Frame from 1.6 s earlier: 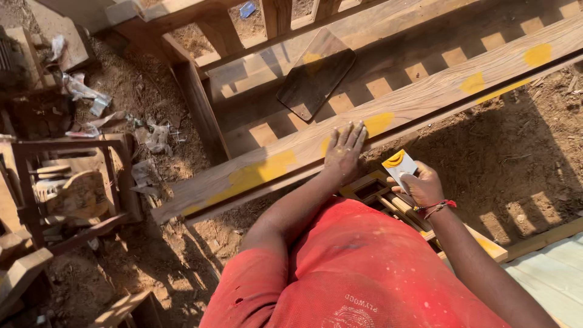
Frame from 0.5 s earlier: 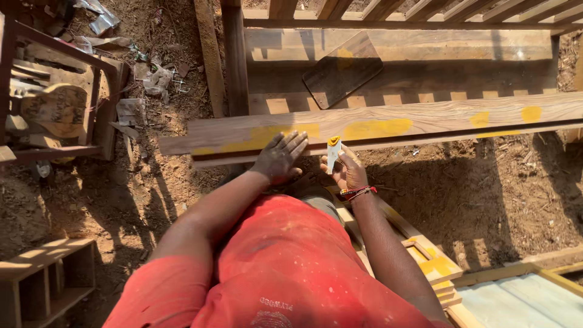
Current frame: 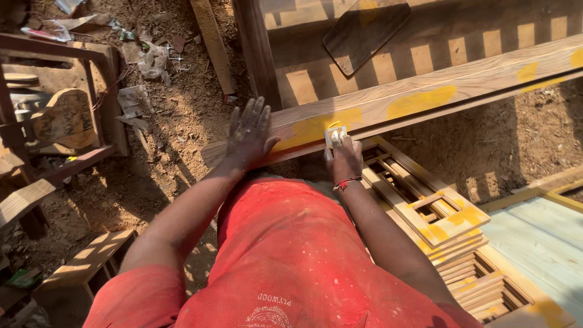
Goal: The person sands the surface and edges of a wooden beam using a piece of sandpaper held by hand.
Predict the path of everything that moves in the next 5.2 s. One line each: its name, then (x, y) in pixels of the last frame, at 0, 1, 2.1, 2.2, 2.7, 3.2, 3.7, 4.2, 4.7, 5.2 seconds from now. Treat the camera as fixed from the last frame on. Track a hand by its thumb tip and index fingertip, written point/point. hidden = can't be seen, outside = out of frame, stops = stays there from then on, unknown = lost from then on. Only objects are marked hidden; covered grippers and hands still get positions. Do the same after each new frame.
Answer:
small metal putty scraper with yellow filler: (335, 136) (317, 127) (344, 115) (334, 115) (314, 125) (323, 128) (304, 129) (342, 131) (345, 119) (336, 120)
left hand: (278, 139)/(266, 107) (284, 117)/(279, 94) (287, 119)/(285, 98) (288, 118)/(286, 98) (290, 120)/(288, 102) (288, 120)/(287, 100) (285, 116)/(285, 96) (291, 123)/(286, 104) (291, 124)/(285, 103) (281, 116)/(282, 97)
right hand: (326, 150)/(333, 139) (315, 132)/(315, 126) (348, 117)/(345, 109) (335, 125)/(333, 116) (318, 139)/(313, 125) (329, 142)/(324, 136) (308, 142)/(303, 132) (347, 142)/(343, 137) (337, 133)/(337, 129) (331, 136)/(332, 116)

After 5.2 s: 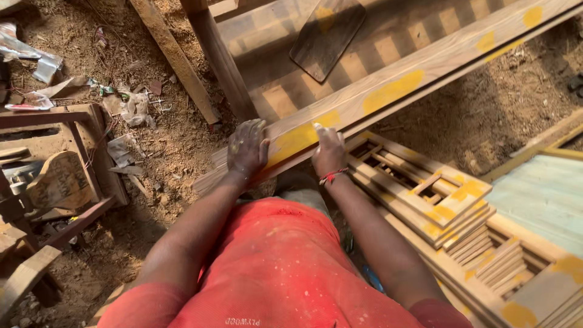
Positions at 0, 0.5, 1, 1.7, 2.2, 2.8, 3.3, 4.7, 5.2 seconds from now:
small metal putty scraper with yellow filler: (320, 130) (321, 133) (277, 164) (293, 140) (295, 141) (298, 135) (271, 176) (218, 186) (242, 162)
left hand: (267, 140)/(263, 122) (262, 141)/(260, 123) (263, 140)/(260, 122) (261, 142)/(260, 123) (260, 141)/(259, 122) (263, 140)/(263, 121) (248, 139)/(251, 124) (173, 183)/(173, 161) (174, 189)/(176, 161)
right hand: (319, 146)/(315, 128) (324, 144)/(321, 131) (283, 173)/(275, 162) (297, 154)/(293, 143) (297, 154)/(295, 142) (300, 144)/(295, 134) (277, 181)/(271, 171) (226, 205)/(218, 191) (242, 171)/(239, 166)

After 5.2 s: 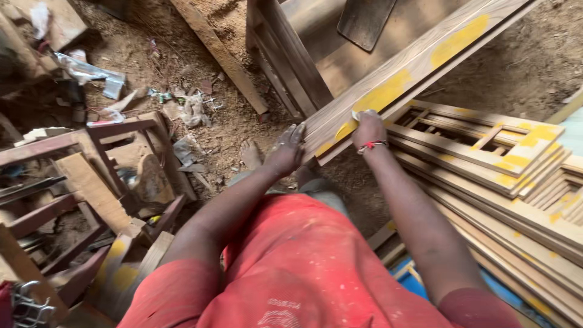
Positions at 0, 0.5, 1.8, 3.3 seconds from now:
small metal putty scraper with yellow filler: (360, 116) (325, 159) (345, 148) (375, 146)
left hand: (302, 148)/(301, 123) (304, 150)/(302, 125) (283, 142)/(285, 130) (326, 132)/(323, 123)
right hand: (362, 124)/(357, 120) (332, 165)/(324, 163) (354, 159)/(343, 146) (376, 150)/(367, 143)

